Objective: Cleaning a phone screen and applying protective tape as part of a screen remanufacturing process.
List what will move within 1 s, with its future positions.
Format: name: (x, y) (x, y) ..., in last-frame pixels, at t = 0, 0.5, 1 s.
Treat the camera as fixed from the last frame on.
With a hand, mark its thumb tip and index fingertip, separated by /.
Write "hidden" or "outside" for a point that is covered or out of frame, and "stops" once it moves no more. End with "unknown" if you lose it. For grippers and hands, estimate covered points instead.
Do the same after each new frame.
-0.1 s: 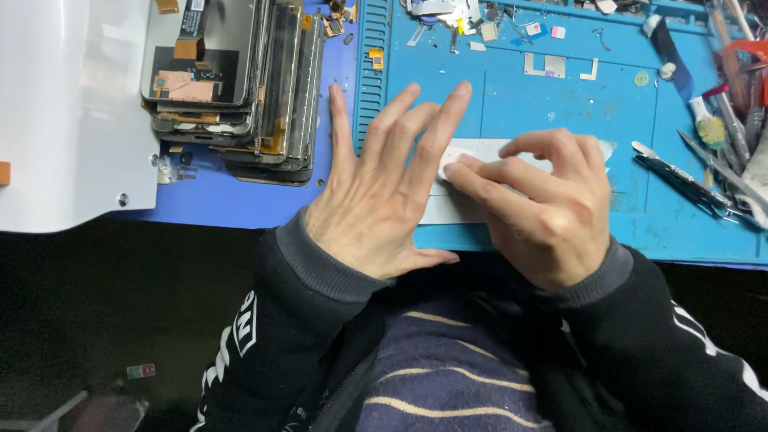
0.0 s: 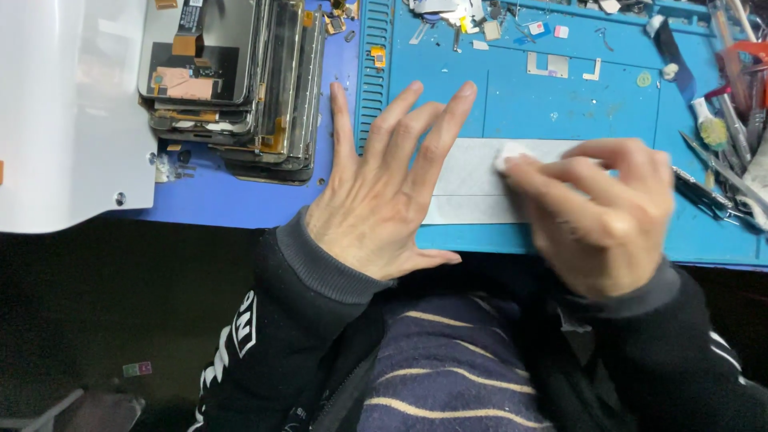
small white cleaning wipe: (511, 156) (561, 147) (469, 152)
right hand: (525, 183)/(506, 162) (543, 163)/(535, 148) (506, 170)/(492, 152)

